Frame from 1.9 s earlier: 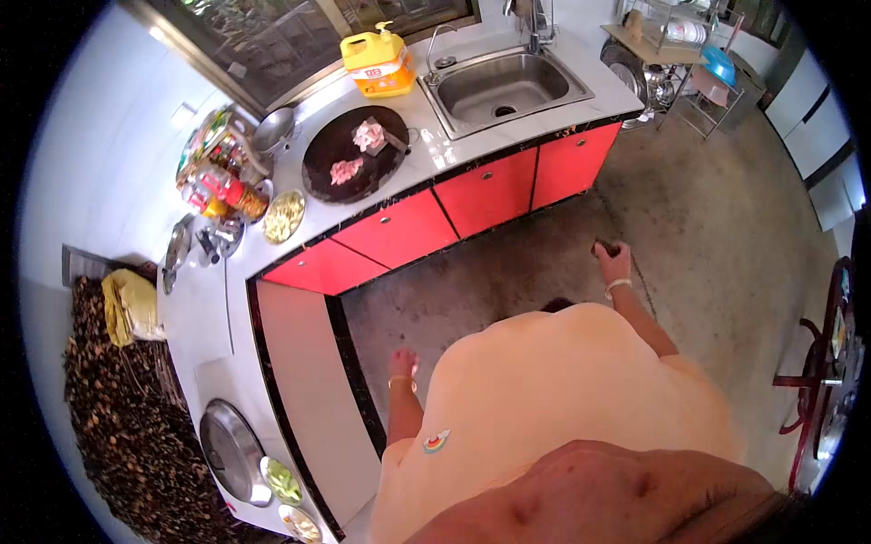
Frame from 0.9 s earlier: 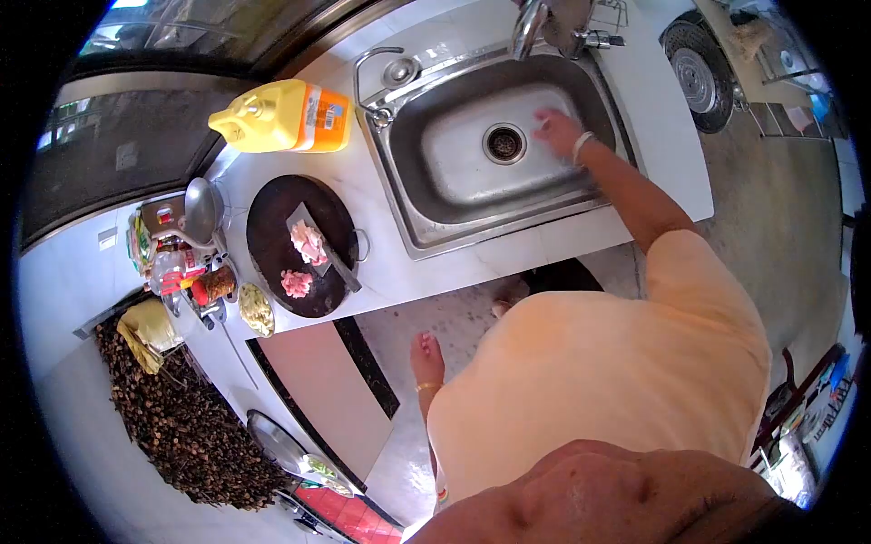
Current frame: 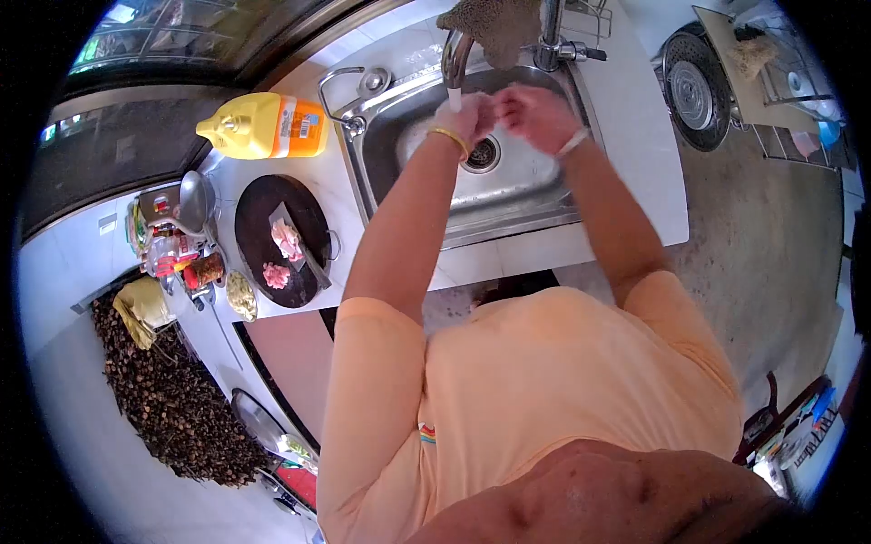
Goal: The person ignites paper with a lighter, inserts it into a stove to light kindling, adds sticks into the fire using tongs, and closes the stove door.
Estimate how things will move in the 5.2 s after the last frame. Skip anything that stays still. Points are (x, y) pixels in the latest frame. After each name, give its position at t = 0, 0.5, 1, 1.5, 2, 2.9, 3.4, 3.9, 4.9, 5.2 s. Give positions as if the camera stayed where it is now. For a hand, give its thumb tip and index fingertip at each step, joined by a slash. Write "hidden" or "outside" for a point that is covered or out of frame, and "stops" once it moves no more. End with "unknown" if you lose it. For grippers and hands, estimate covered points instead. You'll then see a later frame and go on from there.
chrome faucet handle: (589, 53) (589, 53) (568, 59) hidden hidden hidden hidden hidden hidden hidden
small dark red wooden chair: hidden hidden hidden hidden hidden hidden hidden hidden (244, 457) (236, 437)
left hand: (482, 95)/(489, 99) (492, 100)/(505, 100) (477, 139)/(472, 118) (383, 372)/(382, 366) (481, 476)/(485, 475) (437, 523)/(442, 521) (369, 539)/(367, 538) (353, 521)/(352, 522) (257, 456)/(254, 452) (249, 431)/(248, 426)
right hand: (514, 84)/(505, 97) (539, 89)/(545, 90) (554, 76)/(573, 64) (472, 223)/(469, 207) (416, 358)/(418, 348) (363, 457)/(364, 454) (334, 483)/(336, 481) (304, 486)/(303, 485) (288, 457)/(289, 458) (285, 454)/(287, 455)

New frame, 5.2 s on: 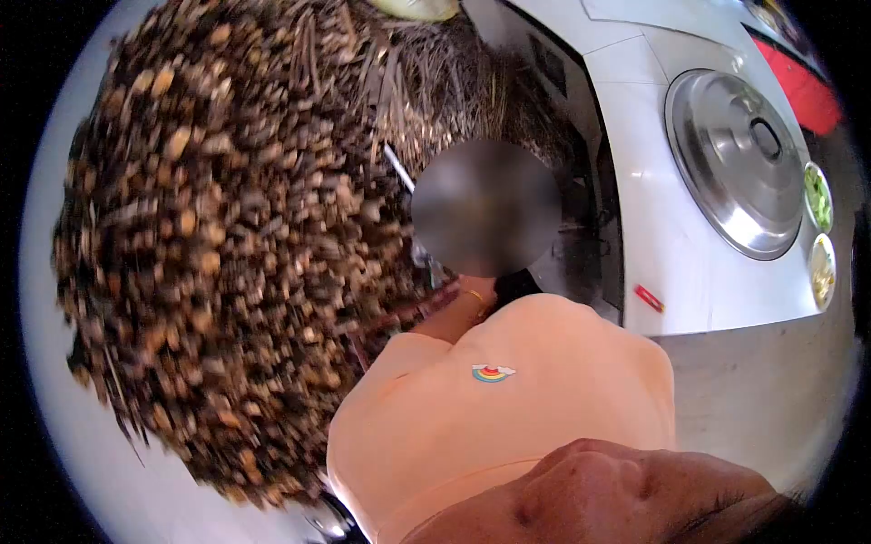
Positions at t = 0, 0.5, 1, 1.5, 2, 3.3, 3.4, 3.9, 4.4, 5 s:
black iron fire tongs: hidden (590, 235) (590, 235) (590, 235) (590, 235) (524, 271) (527, 278) (551, 290) (542, 273) (602, 201)
dark metal stove door: hidden (609, 180) (609, 180) (609, 180) (609, 180) (609, 180) (609, 180) (609, 180) (542, 158) (548, 168)
left hand: (494, 290)/(493, 276) (440, 268)/(445, 266) (483, 257)/(477, 231) (418, 221)/(431, 219) (466, 180)/(464, 171) (468, 212)/(467, 202) (465, 217)/(464, 208) (445, 212)/(443, 203) (467, 210)/(468, 200) (570, 292)/(579, 296)
right hand: (633, 357)/(632, 365) (543, 406)/(544, 416) (512, 355)/(515, 362) (520, 350)/(520, 349) (586, 362)/(593, 365) (519, 277)/(514, 280) (517, 286)/(514, 291) (523, 315)/(516, 310) (502, 304)/(508, 300) (577, 194)/(574, 200)

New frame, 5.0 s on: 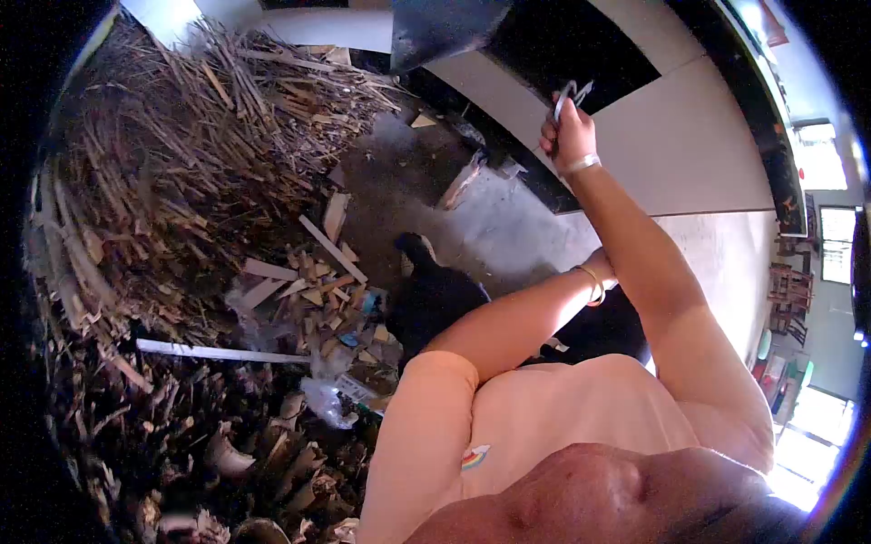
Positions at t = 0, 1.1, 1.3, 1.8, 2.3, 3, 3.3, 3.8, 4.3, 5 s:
black iron fire tongs: (566, 92) (565, 100) (554, 80) (556, 64) (540, 87) (560, 98) (618, 123) (617, 290) (312, 91) (471, 179)
left hand: (636, 260)/(638, 253) (620, 237)/(627, 242) (615, 212)/(626, 216) (605, 171)/(621, 174) (619, 212)/(628, 221) (640, 233)/(643, 246) (656, 322)/(645, 309) (626, 341)/(622, 322) (563, 197)/(586, 171) (602, 319)/(620, 305)
right hand: (558, 98)/(557, 113) (558, 97)/(555, 104) (551, 82)/(549, 92) (537, 60)/(532, 64) (524, 90)/(518, 93) (542, 100)/(547, 110) (631, 163)/(623, 173) (676, 351)/(648, 357) (387, 50)/(306, 147) (588, 344)/(544, 336)

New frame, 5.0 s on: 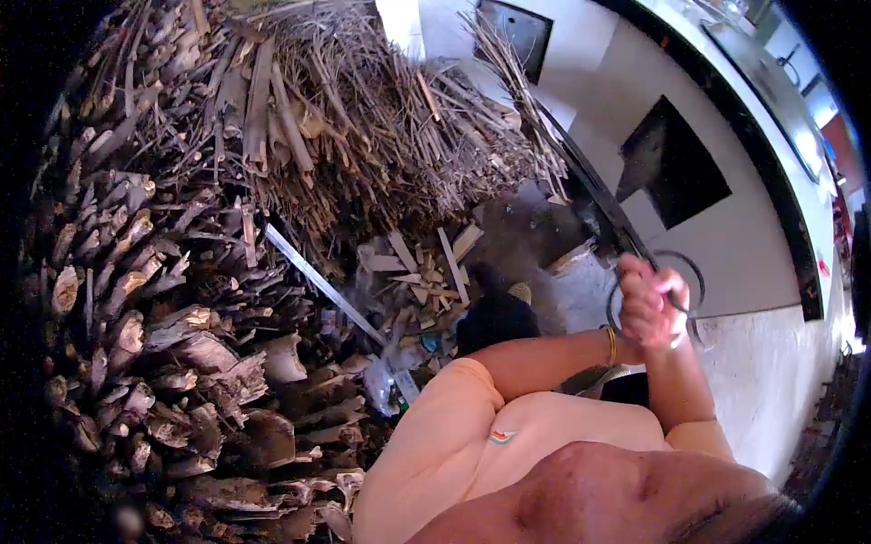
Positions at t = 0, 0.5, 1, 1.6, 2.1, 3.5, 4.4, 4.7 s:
black iron fire tongs: (612, 211) (697, 411) (697, 446) (695, 433) (714, 405) (705, 211) (691, 244) (685, 246)
dark metal stove door: (642, 156) (642, 156) (642, 156) (660, 161) (619, 126) stops
bundle of dry twigs: (520, 98) (635, 272) (688, 330) (704, 343) (687, 262) (667, 164) (690, 186) (690, 182)
left hand: (663, 335)/(676, 329) (534, 236)/(528, 223) (542, 252)/(543, 235) (673, 220)/(664, 212) (542, 209)/(525, 209) (618, 197)/(609, 181) stops
right hand: (663, 281)/(643, 269) (712, 489)/(702, 478) (685, 528)/(681, 518) (680, 513)/(677, 508) (712, 469)/(714, 463) (693, 218)/(689, 231) (685, 268)/(662, 280) (666, 265)/(654, 284)

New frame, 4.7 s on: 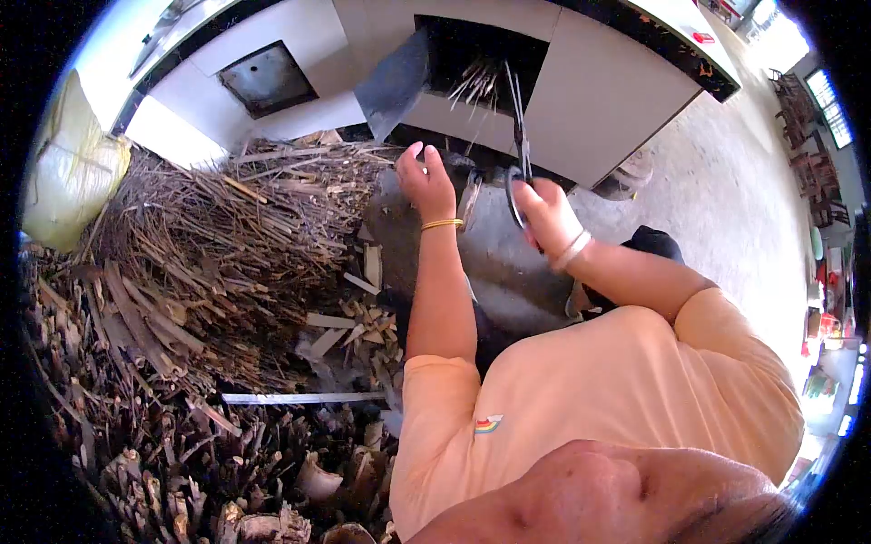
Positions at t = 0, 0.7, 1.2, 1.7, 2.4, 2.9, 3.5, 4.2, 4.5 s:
black iron fire tongs: (523, 147) (501, 96) (597, 193) (553, 228) (550, 168) stops
yellowed printed sheet of paper: hidden hidden hidden hidden hidden (665, 372) (632, 385) (617, 386) (621, 384)
left hand: (430, 149)/(420, 146) (407, 155)/(400, 153) (419, 159)/(415, 157) (454, 160)/(450, 160) (467, 159)/(464, 165) (385, 184)/(392, 191) (460, 185)/(459, 171) (512, 207)/(512, 190) (522, 207)/(521, 191)
right hand: (516, 182)/(520, 207) (478, 116)/(494, 149) (652, 200)/(635, 239) (578, 215)/(590, 228) (637, 169)/(633, 160) (710, 305)/(709, 306) (623, 361)/(621, 360) (615, 361)/(613, 365) (616, 365)/(614, 368)

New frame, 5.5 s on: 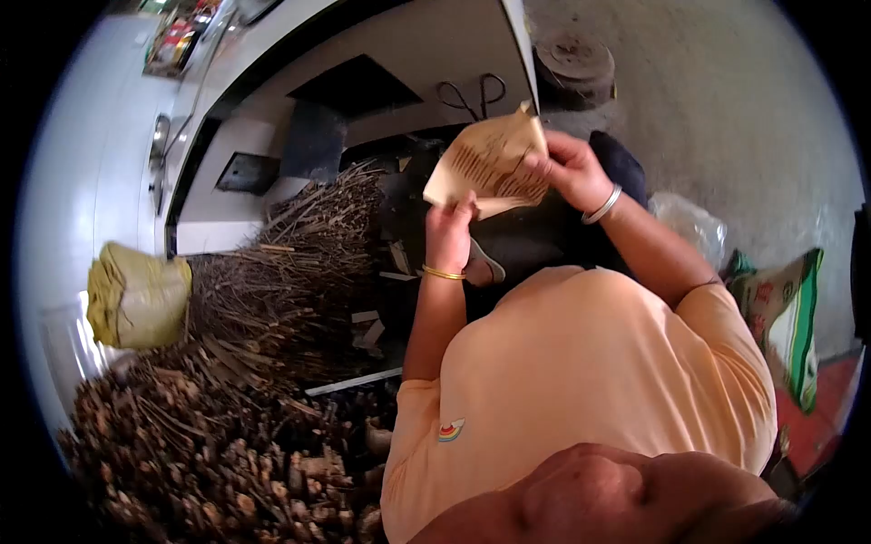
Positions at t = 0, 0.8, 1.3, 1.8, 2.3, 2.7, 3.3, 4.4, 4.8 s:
yellowed printed sheet of paper: (490, 163) (405, 204) (423, 196) (419, 192) (417, 204) (429, 208) (428, 198) (433, 225) (439, 224)
left hand: (466, 196)/(467, 181) (380, 217)/(390, 203) (400, 221)/(392, 201) (404, 221)/(386, 203) (387, 214)/(378, 213) (379, 209)/(377, 207) (397, 212)/(395, 204) (415, 224)/(417, 219) (401, 235)/(401, 228)
right hand: (532, 158)/(520, 148) (437, 180)/(436, 164) (453, 155)/(460, 151) (470, 170)/(462, 156) (463, 161)/(455, 154) (456, 164)/(453, 161) (465, 176)/(459, 171) (440, 215)/(439, 208) (414, 191)/(393, 169)

